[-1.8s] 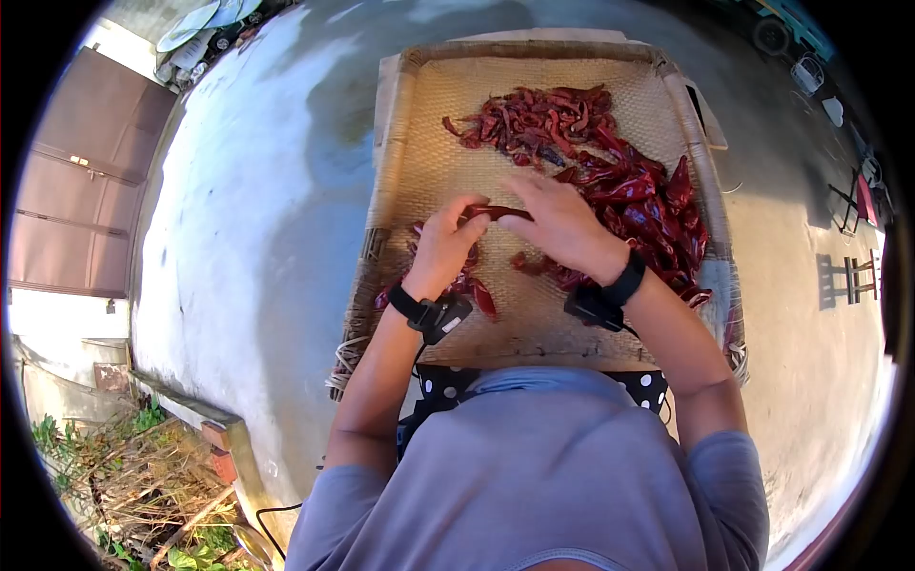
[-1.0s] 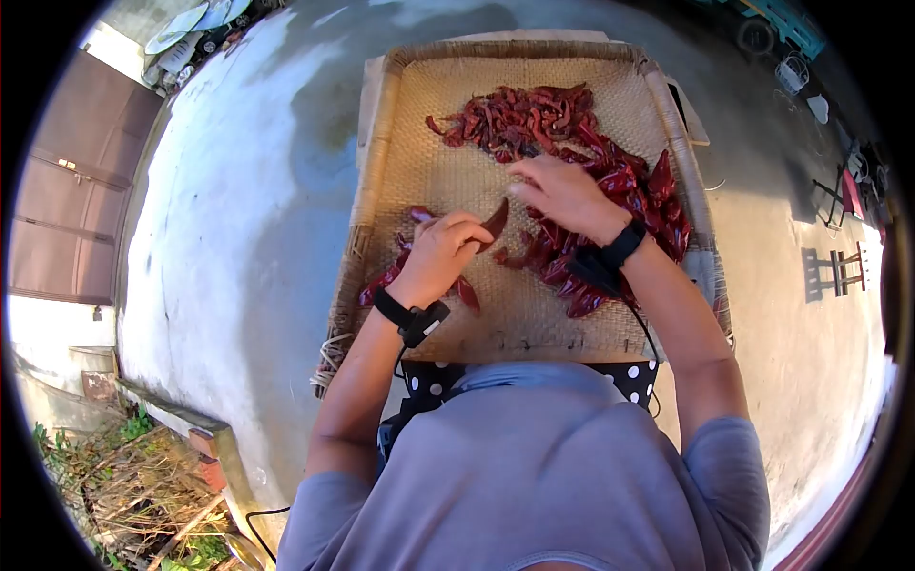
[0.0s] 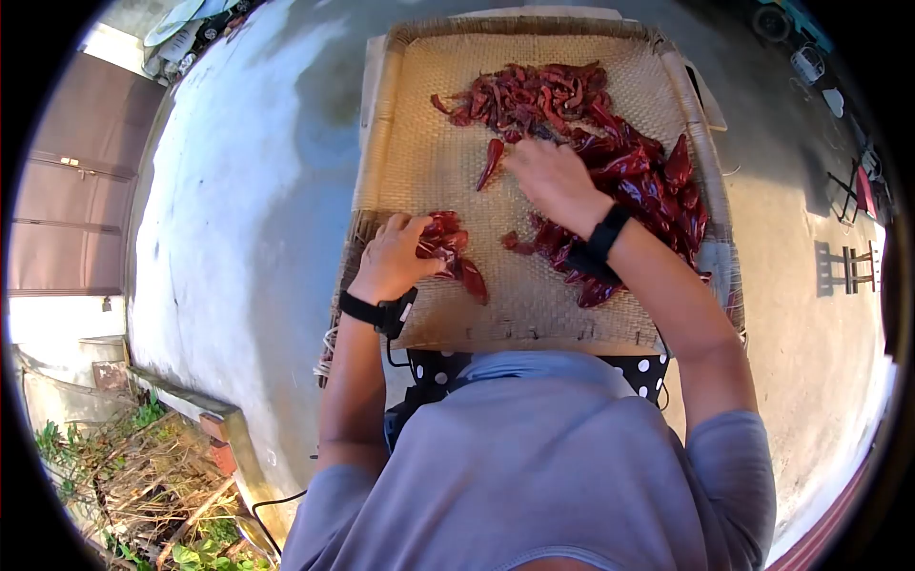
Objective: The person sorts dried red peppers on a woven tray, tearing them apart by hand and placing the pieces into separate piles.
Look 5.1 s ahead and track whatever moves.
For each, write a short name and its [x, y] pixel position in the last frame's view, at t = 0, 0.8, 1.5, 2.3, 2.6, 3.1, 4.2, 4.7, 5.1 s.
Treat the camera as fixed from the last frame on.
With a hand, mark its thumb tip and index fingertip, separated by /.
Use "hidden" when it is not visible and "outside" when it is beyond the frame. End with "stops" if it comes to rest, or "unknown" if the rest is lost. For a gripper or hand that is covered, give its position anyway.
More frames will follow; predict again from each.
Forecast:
pointed dried red pepper: [473, 281] [473, 281] [473, 281] [481, 254] [481, 260] [519, 223] hidden hidden hidden
broad glossy red pepper: [383, 272] [383, 272] [383, 272] [383, 272] [383, 272] [383, 272] hidden [453, 238] [556, 226]
left hand: [440, 261]/[427, 219] [424, 240]/[423, 229] [460, 259]/[463, 240] [473, 266]/[480, 233] [473, 265]/[479, 236] [514, 235]/[501, 213] [427, 262]/[424, 238] [458, 255]/[447, 235] [513, 260]/[502, 221]
right hand: [529, 180]/[517, 166] [574, 165]/[571, 153] [593, 167]/[582, 150] [599, 182]/[591, 168] [619, 189]/[618, 172] [528, 250]/[525, 200] [613, 208]/[606, 190] [575, 234]/[570, 210] [573, 250]/[567, 214]

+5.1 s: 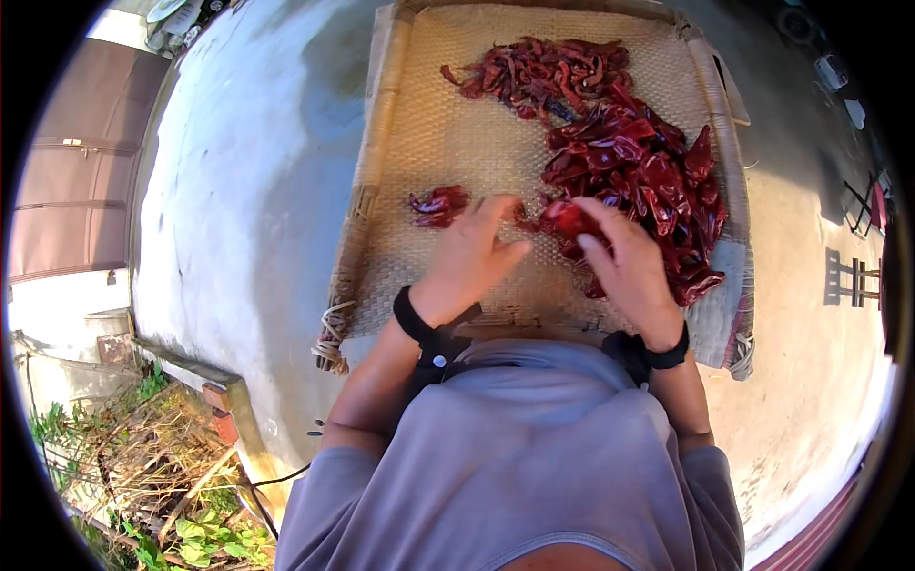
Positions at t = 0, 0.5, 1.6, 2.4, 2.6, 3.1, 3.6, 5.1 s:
crumpled dried red pepper: [440, 204] [456, 206] [557, 220] hidden hidden hidden hidden hidden
small curled red pepper: hidden hidden hidden [531, 216] [530, 214] [503, 199] [430, 145] [430, 145]
left hand: [521, 246]/[512, 203] [451, 225]/[447, 179] [564, 237]/[570, 217] [531, 206]/[535, 202] [528, 202]/[534, 198] [498, 174]/[502, 170] [527, 207]/[526, 183] [451, 153]/[454, 159]
right hand: [585, 240]/[581, 202] [691, 221]/[703, 190] [629, 230]/[624, 199] [567, 242]/[561, 222] [565, 247]/[563, 234] [647, 235]/[650, 222] [593, 230]/[590, 211] [599, 210]/[599, 190]

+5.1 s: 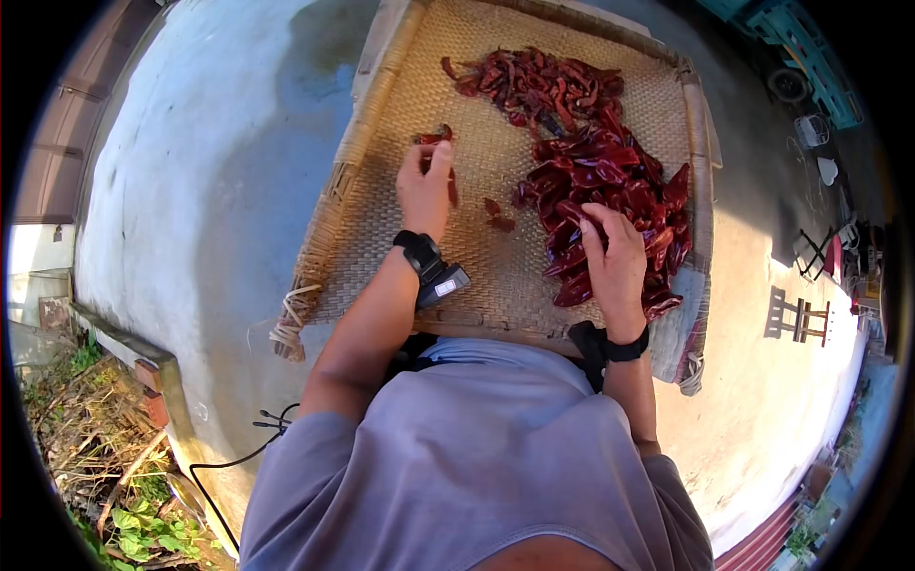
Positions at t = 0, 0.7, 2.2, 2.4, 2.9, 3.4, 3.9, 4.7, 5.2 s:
long tapered red pepper: hidden [516, 188] [423, 123] [432, 108] stops
wide tapered red pepper: hidden hidden [546, 216] [549, 208] [544, 190] [452, 155] [421, 162] [421, 162] hidden
long dark red pepper: hidden hidden hidden hidden hidden [551, 204] [540, 204] [402, 135] [402, 135]
wrinkled dark red pepper: hidden hidden hidden hidden hidden hidden hidden [519, 210] [456, 175]
left hand: [448, 145]/[446, 152] [510, 193]/[508, 183] [445, 157]/[439, 141] [497, 184]/[504, 171] [524, 201]/[527, 192] [458, 161]/[437, 147] [532, 210]/[538, 194] [526, 209]/[528, 181] [468, 165]/[463, 141]
right hand: [586, 225]/[589, 206] [572, 236]/[575, 208] [548, 232]/[549, 202] [558, 221]/[554, 198] [557, 218]/[557, 196] [569, 216]/[566, 196] [558, 220]/[559, 192] [545, 221]/[550, 182] [545, 238]/[540, 204]

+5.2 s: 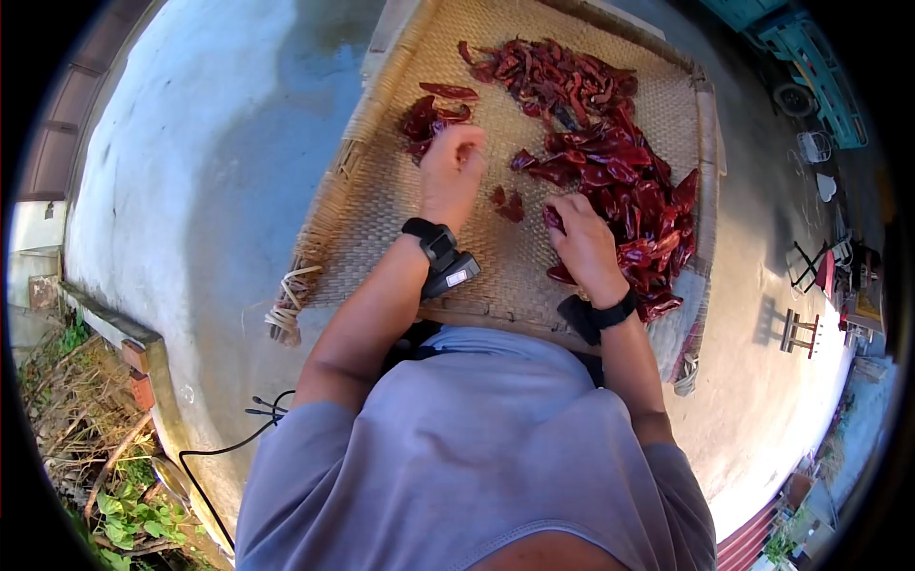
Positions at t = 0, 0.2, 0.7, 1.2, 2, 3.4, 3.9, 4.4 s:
wrinkled dark red pepper: [471, 161] [446, 147] hidden hidden hidden hidden hidden hidden
short glossy red pepper: [553, 217] [554, 199] [451, 136] [403, 165] stops
dark glossy dried pepper: [535, 166] [534, 165] [533, 165] [521, 173] [497, 166] [449, 148] hidden hidden
flat dried red pepper: hidden hidden hidden hidden hidden [542, 217] [458, 111] [461, 108]
thin dried red pepper: hidden hidden hidden hidden hidden hidden [560, 211] [542, 185]
left hand: [483, 152]/[480, 127] [530, 191]/[533, 168] [463, 145]/[448, 123] [481, 158]/[485, 137] [500, 157]/[496, 148] [540, 204]/[540, 197] [451, 133]/[431, 108] [533, 187]/[533, 174]
right hand: [555, 231]/[553, 197] [559, 217]/[559, 180] [552, 192]/[550, 161] [536, 180]/[525, 162] [530, 182]/[529, 168] [553, 216]/[554, 191] [575, 201]/[576, 180] [573, 183]/[568, 165]

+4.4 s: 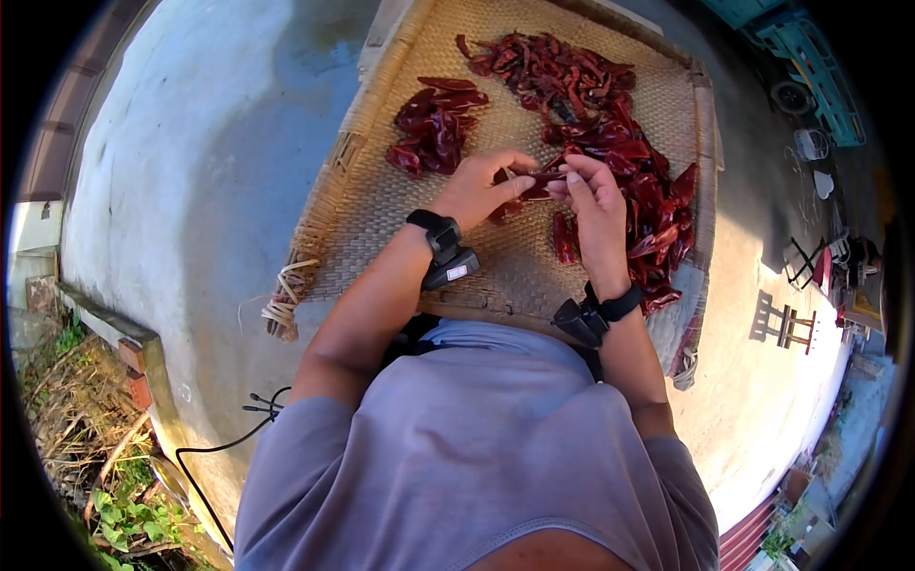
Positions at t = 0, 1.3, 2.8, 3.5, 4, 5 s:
thin dried red pepper: [540, 177] [483, 133] hidden hidden hidden hidden
shiny dried red pepper: hidden hidden [551, 136] [501, 163] [484, 152] hidden
stubby dark red pepper: hidden hidden hidden [540, 168] [511, 186] hidden
left hand: [531, 179]/[532, 167] [477, 130]/[472, 123] [479, 153]/[481, 126] [497, 149]/[502, 135] [474, 145]/[476, 122] [568, 157]/[566, 141]
right hand: [572, 175]/[566, 158] [563, 174]/[562, 144] [564, 141]/[554, 126] [543, 172]/[548, 149] [531, 182]/[529, 163] [593, 184]/[603, 164]

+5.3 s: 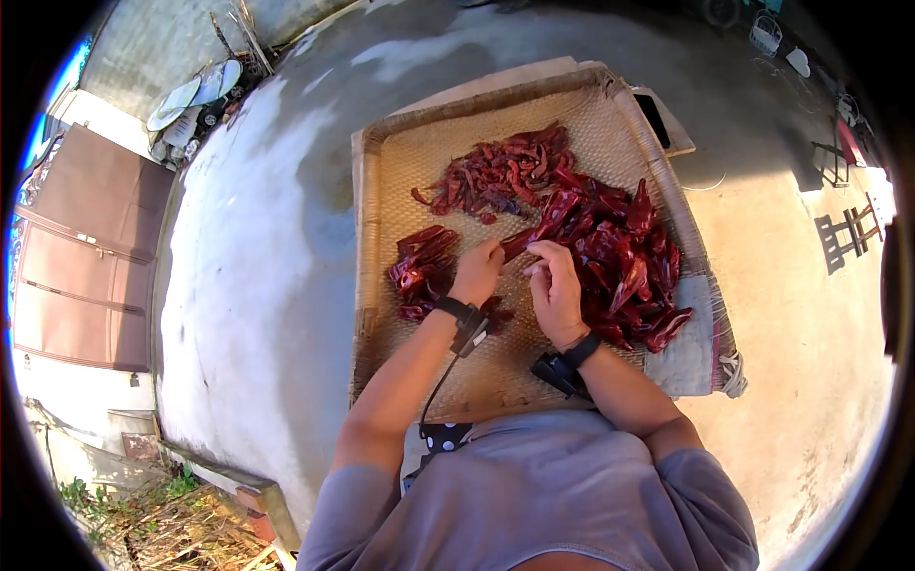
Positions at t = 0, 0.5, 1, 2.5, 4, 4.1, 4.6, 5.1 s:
long bright red pepper: [516, 244] [489, 291] hidden [464, 333] stops
narrow dried red pepper: hidden [493, 250] [485, 247] [461, 293] [436, 316] [433, 318] hidden hidden
left hand: [499, 249]/[500, 252] [463, 299]/[465, 298] [486, 286]/[487, 257] [467, 287]/[469, 273] [414, 333]/[412, 325] [408, 332]/[404, 324] [519, 260]/[532, 244] [529, 235]/[530, 215]
right hand: [538, 273]/[533, 249] [528, 279]/[520, 262] [527, 279]/[519, 263] [518, 283]/[512, 272] [528, 273]/[522, 261] [527, 273]/[523, 261] [525, 279]/[522, 264] [539, 266]/[548, 239]

